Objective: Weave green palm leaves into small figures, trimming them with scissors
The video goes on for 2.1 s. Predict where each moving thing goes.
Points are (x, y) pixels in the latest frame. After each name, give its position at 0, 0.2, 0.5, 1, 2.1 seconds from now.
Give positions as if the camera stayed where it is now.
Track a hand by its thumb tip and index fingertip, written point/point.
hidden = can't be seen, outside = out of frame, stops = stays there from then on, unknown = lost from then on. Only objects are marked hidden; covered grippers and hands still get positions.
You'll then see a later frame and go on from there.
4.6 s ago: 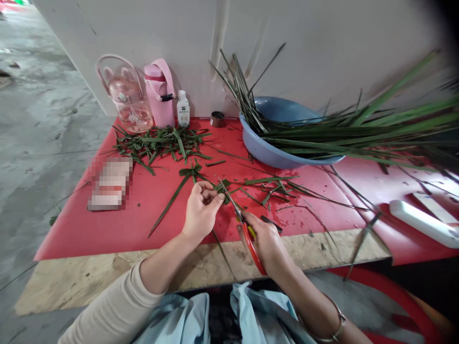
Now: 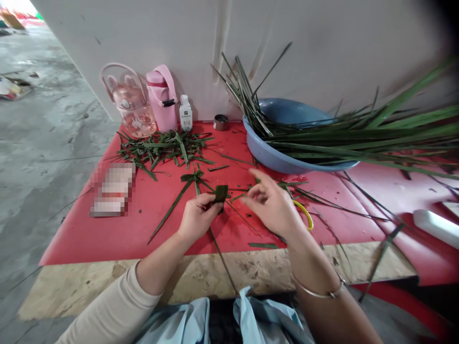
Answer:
left hand: (222, 204)/(224, 202) (217, 201)/(217, 188) (220, 197)/(221, 200) (224, 203)/(226, 206) (222, 201)/(222, 206)
right hand: (246, 197)/(250, 172) (229, 203)/(225, 200) (225, 204)/(222, 204) (225, 200)/(231, 197) (229, 202)/(223, 202)

